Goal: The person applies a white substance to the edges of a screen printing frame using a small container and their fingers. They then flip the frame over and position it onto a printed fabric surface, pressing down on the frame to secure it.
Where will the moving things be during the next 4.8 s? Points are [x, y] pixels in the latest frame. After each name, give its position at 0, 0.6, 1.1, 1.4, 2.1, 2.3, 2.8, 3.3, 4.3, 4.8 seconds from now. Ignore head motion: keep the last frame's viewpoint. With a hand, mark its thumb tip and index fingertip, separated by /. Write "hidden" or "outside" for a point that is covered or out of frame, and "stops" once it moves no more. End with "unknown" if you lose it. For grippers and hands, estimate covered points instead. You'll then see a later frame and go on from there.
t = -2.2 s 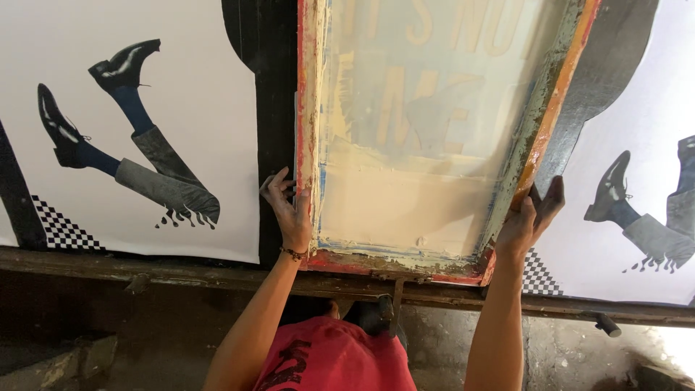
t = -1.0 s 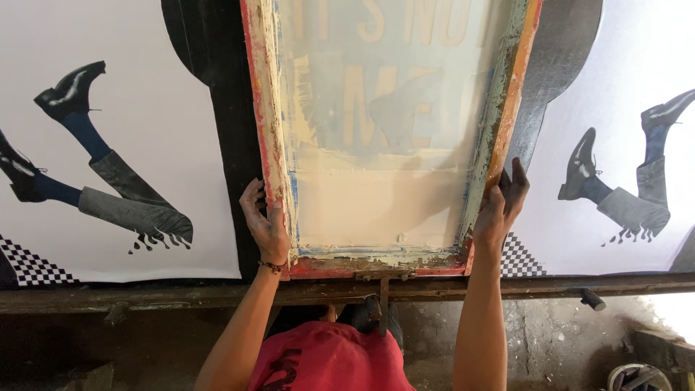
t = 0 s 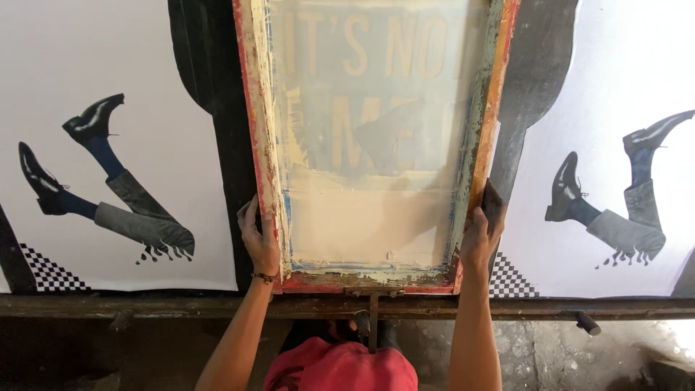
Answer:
red and orange screen printing frame: [374, 141] [375, 144] [377, 144] [376, 143] [382, 135] [386, 132] [384, 140] [387, 140] [375, 138] [365, 135]
left hand: [270, 214]/[259, 197] [269, 212]/[259, 195] [266, 208]/[257, 192] [267, 210]/[255, 190] [268, 196]/[253, 181] [271, 192]/[258, 173] [266, 198]/[257, 177] [261, 203]/[255, 179] [257, 198]/[250, 179] [257, 193]/[245, 175]
right hand: [476, 203]/[489, 183] [483, 203]/[491, 184] [492, 211]/[493, 189] [494, 212]/[491, 190] [498, 211]/[493, 189] [508, 209]/[500, 187] [511, 212]/[497, 188] [521, 222]/[504, 201] [487, 211]/[473, 192] [483, 204]/[471, 188]

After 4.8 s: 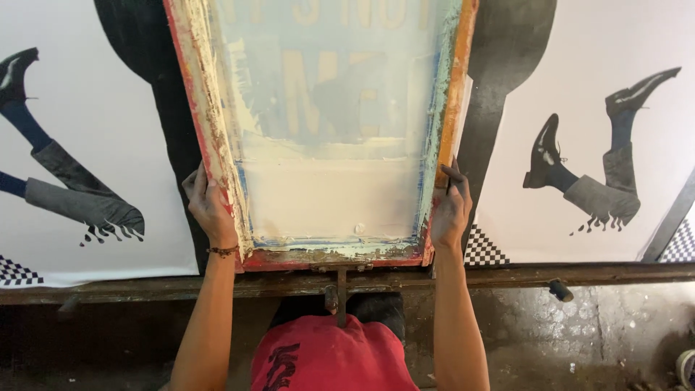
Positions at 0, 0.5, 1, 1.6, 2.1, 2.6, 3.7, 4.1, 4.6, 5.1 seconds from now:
red and orange screen printing frame: [330, 112] [323, 111] [323, 109] [318, 107] [321, 106] [320, 108] stops
left hand: [212, 179]/[199, 159] [200, 178]/[190, 158] [198, 180]/[194, 157] [194, 181]/[186, 158] stops
right hand: [456, 186]/[445, 169] [455, 189]/[442, 175] [449, 185]/[441, 172] [440, 185]/[431, 172] [441, 186]/[430, 174] [442, 187]/[432, 175] [435, 188]/[426, 172] stops

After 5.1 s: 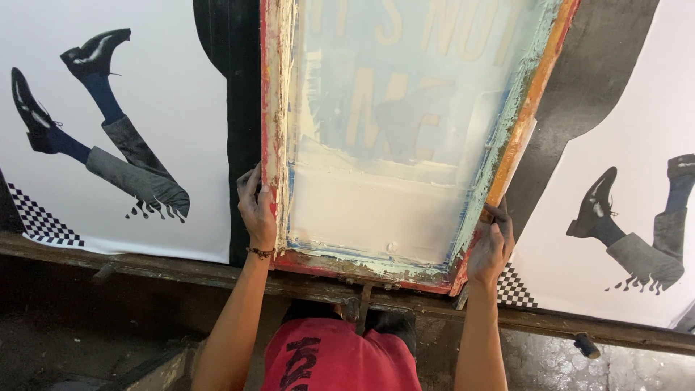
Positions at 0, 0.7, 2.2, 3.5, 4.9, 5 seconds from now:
red and orange screen printing frame: [394, 129] [393, 129] [409, 134] [405, 138] [402, 145] [401, 143]
left hand: [265, 183]/[259, 160] [263, 183]/[259, 160] [272, 184]/[276, 159] [263, 183]/[267, 160] [261, 190]/[269, 163] [264, 188]/[273, 159]
right hand: [497, 226]/[488, 210] [500, 224]/[489, 207] [526, 233]/[512, 209] [532, 239]/[505, 214] [530, 239]/[502, 217] [528, 236]/[499, 214]

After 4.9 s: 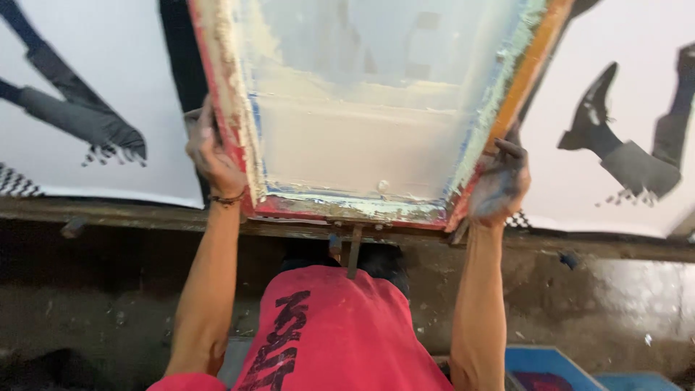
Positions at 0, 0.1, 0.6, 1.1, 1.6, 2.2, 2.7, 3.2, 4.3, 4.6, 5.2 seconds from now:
red and orange screen printing frame: [372, 61] [370, 59] [374, 69] [376, 34] [376, 33] [374, 31] [375, 32] [374, 30] [371, 30] stops
left hand: [201, 135]/[207, 98] [203, 132]/[210, 92] [207, 140]/[219, 102] [202, 122]/[204, 85] [214, 117]/[206, 89] [213, 117]/[204, 86] [210, 121]/[204, 91] [212, 123]/[204, 92] [206, 119]/[204, 82] [188, 114]/[194, 78] [187, 108]/[193, 76]
right hand: [529, 176]/[499, 148] [527, 173]/[495, 146] [533, 177]/[501, 151] [530, 162]/[498, 140] [526, 161]/[502, 140] [523, 159]/[495, 140] [356, 129]/[381, 105] [361, 120]/[386, 100] [495, 158]/[509, 129] [499, 160]/[515, 129] [499, 163]/[508, 128]

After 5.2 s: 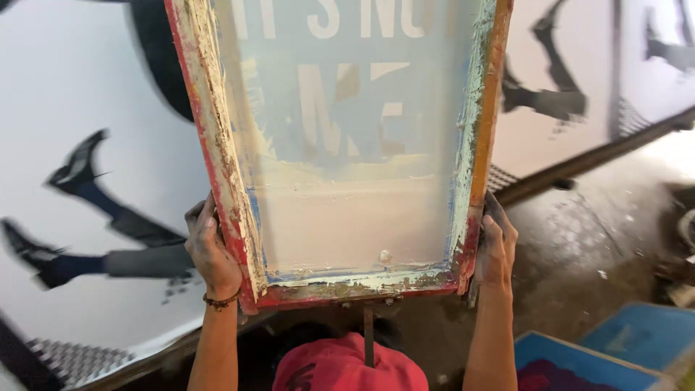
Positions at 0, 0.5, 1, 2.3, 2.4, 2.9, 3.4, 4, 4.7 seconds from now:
red and orange screen printing frame: [351, 130] [347, 132] [356, 134] [356, 110] [360, 107] [355, 108] [360, 110] [379, 107] [370, 119]
left hand: [202, 216]/[207, 189] [203, 217]/[206, 190] [213, 217]/[216, 191] [225, 196]/[225, 174] [228, 190]/[230, 166] [226, 193]/[229, 168] [227, 192]/[228, 167] [254, 178]/[252, 163] [250, 205]/[247, 185]
right hand: [485, 220]/[483, 190] [474, 219]/[473, 188] [494, 221]/[490, 192] [497, 190]/[490, 165] [500, 189]/[495, 163] [494, 190]/[492, 166] [497, 193]/[497, 171] [515, 175]/[513, 152] [496, 187]/[495, 165]

